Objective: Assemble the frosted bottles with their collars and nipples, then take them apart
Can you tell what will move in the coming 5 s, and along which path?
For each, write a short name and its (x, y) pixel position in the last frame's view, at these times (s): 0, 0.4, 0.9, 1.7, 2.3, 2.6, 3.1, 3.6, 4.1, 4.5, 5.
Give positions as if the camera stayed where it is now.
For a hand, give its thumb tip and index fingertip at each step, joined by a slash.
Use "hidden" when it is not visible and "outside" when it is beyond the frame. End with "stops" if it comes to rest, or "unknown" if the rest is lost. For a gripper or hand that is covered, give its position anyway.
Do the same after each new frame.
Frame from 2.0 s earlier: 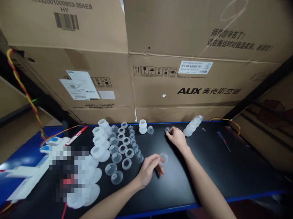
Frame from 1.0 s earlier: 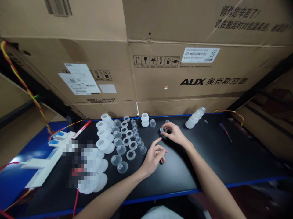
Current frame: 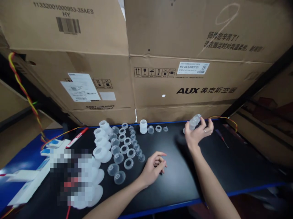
frosted baby bottle: (189, 128) (180, 129) (161, 160) (165, 169) (162, 163) (162, 163) (161, 160) (162, 160) (156, 162) (153, 160) (152, 154)
clear dome cap: (195, 121) (184, 125) (167, 144) (153, 137) stops
clear silicone nipple: hidden hidden (166, 144) (173, 156) (167, 145) (169, 134) (168, 133) (169, 134) (169, 134) (169, 134) hidden
translucent collar ring: (193, 124) (183, 127) (164, 149) (171, 159) (165, 151) (164, 152) (163, 149) (165, 149) (165, 149) (163, 147) (161, 140)
left hand: (167, 161)/(166, 157) (165, 162)/(164, 154) (166, 169)/(165, 163) (173, 181)/(170, 174) (170, 171)/(167, 164) (170, 173)/(167, 167) (170, 169)/(165, 164) (170, 168)/(166, 160) (153, 153)/(164, 168) (151, 149)/(159, 167) (149, 147)/(159, 158)
right hand: (186, 122)/(197, 118) (177, 125)/(182, 121) (168, 155)/(158, 142) (154, 139)/(157, 133) (161, 143)/(169, 149) (167, 129)/(170, 137) (166, 134)/(164, 132) (166, 156)/(161, 146) (170, 156)/(161, 144) (167, 154)/(159, 141) (161, 146)/(158, 132)

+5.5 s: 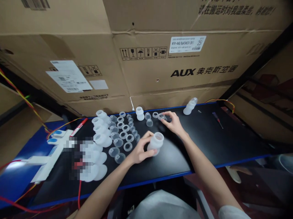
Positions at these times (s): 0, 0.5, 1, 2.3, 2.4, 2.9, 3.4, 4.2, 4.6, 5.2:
frosted baby bottle: (155, 144) (142, 126) (139, 120) stops
translucent collar ring: (161, 116) (157, 120) stops
frosted baby bottle: (189, 109) (189, 109) (189, 109) (183, 108) (176, 113) (155, 133) (172, 116) (155, 129) stops
clear dome cap: (194, 101) (194, 101) (194, 101) (184, 99) (173, 106) (147, 133) (146, 131) hidden hidden hidden
clear silicone nipple: hidden hidden hidden (184, 100) (173, 106) (148, 133) (167, 114) (148, 130) (148, 132) (147, 133)
translucent collar ring: (192, 104) (192, 104) (192, 104) (184, 103) (174, 109) (151, 133) (168, 114) (150, 130) (150, 131) (150, 132)
left hand: (159, 151)/(159, 146) (144, 128)/(140, 124) (141, 125)/(137, 121) (149, 136)/(154, 129) (147, 135)/(153, 129) (151, 138)/(150, 126) (150, 133)/(147, 126) (149, 131)/(150, 127) (149, 133)/(148, 136) (146, 131)/(148, 137)
right hand: (161, 119)/(163, 115) (159, 123)/(157, 121) (167, 120)/(166, 114) (180, 109)/(185, 103) (172, 115)/(175, 107) (154, 135)/(153, 132) (166, 117)/(167, 112) (154, 130)/(149, 124) (155, 131)/(146, 128) (151, 136)/(148, 130)

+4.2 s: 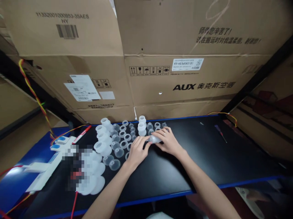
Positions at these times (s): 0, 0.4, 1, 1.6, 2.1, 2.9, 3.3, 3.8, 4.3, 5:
frosted baby bottle: (156, 139) (155, 141) (156, 141) (158, 133) (146, 140) (145, 138) stops
clear silicone nipple: (150, 139) (149, 142) (149, 143) (154, 150) (156, 155) (154, 148) (168, 127) (168, 128) stops
translucent collar ring: (152, 139) (152, 141) (152, 142) (160, 129) (146, 137) (144, 133) stops
left hand: (150, 141)/(152, 137) (150, 143)/(149, 146) (148, 141)/(149, 147) (155, 152)/(155, 146) (157, 156)/(157, 153) (154, 149)/(155, 151) (158, 152)/(160, 150) (159, 155)/(162, 157) (158, 153)/(160, 155) (158, 153)/(160, 155)
right hand: (155, 140)/(151, 133) (157, 142)/(148, 137) (152, 146)/(149, 139) (156, 136)/(161, 124) (146, 144)/(148, 133) (152, 148)/(151, 145) (167, 129)/(172, 126) (169, 129)/(170, 127) (166, 133)/(168, 131) (167, 130)/(167, 129)

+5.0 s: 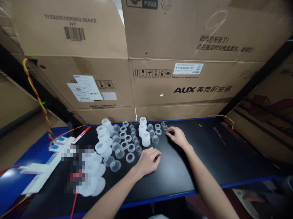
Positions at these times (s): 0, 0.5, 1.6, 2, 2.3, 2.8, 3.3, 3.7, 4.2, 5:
frosted baby bottle: (146, 140) (146, 140) (154, 151) (152, 157) (156, 153) (160, 155) (144, 139) (144, 137) (143, 139) (144, 140)
translucent collar ring: (146, 135) (146, 135) (160, 140) (159, 143) (158, 139) (169, 127) (164, 136) (162, 136) stops
left hand: (159, 155)/(160, 157) (161, 159)/(162, 161) (156, 148)/(160, 152) (150, 143)/(158, 160) (155, 147)/(161, 155) (165, 162)/(161, 151) (146, 142)/(142, 137) (144, 141)/(139, 133) (146, 142)/(139, 131) (167, 156)/(169, 151)
right hand: (167, 133)/(167, 131) (159, 134)/(158, 134) (164, 142)/(162, 141) (163, 142)/(159, 141) (163, 138)/(157, 134) (170, 128)/(169, 122) (162, 139)/(160, 132) (162, 139)/(162, 129) (172, 128)/(171, 129) (168, 130)/(166, 124)

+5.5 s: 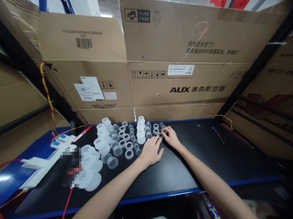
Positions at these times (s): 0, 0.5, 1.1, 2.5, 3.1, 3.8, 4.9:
frosted baby bottle: (141, 137) (141, 137) (141, 137) (141, 137) (141, 137) (141, 133) (157, 146)
clear silicone nipple: (163, 132) (164, 130) (158, 138) (160, 140) (158, 139) (162, 134) (160, 139)
translucent collar ring: (160, 136) (158, 144) (156, 140) (160, 140) (159, 140) (162, 134) (160, 140)
left hand: (163, 148)/(163, 139) (158, 147)/(160, 147) (156, 140)/(154, 139) (157, 144)/(159, 137) (152, 139)/(153, 142) (145, 133)/(141, 127) (162, 146)/(161, 142)
right hand: (162, 131)/(161, 132) (164, 128)/(163, 127) (158, 140)/(161, 137) (162, 139)/(156, 136) (158, 147)/(157, 136) (160, 139)/(160, 129) (160, 145)/(157, 132)

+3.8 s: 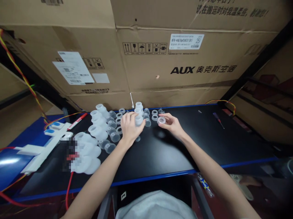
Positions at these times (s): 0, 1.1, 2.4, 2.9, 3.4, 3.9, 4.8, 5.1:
frosted baby bottle: (139, 120) (155, 133) (153, 146) (152, 142) (152, 141) (151, 143) (153, 136) (149, 132)
clear silicone nipple: (161, 120) (159, 126) (161, 131) (160, 126) (159, 124) (159, 128) (162, 129) (158, 128)
translucent collar ring: (161, 121) (158, 127) (159, 133) (158, 130) (158, 128) (158, 131) (160, 131) (155, 129)
left hand: (143, 120)/(138, 114) (161, 132)/(160, 129) (156, 135)/(159, 140) (157, 132)/(158, 137) (153, 128)/(160, 133) (161, 141)/(159, 132) (162, 140)/(155, 122) (155, 134)/(150, 125)
right hand: (159, 126)/(159, 116) (159, 132)/(155, 118) (162, 138)/(153, 129) (157, 138)/(160, 129) (162, 131)/(155, 118) (164, 136)/(157, 125) (152, 136)/(153, 120) (152, 134)/(152, 124)

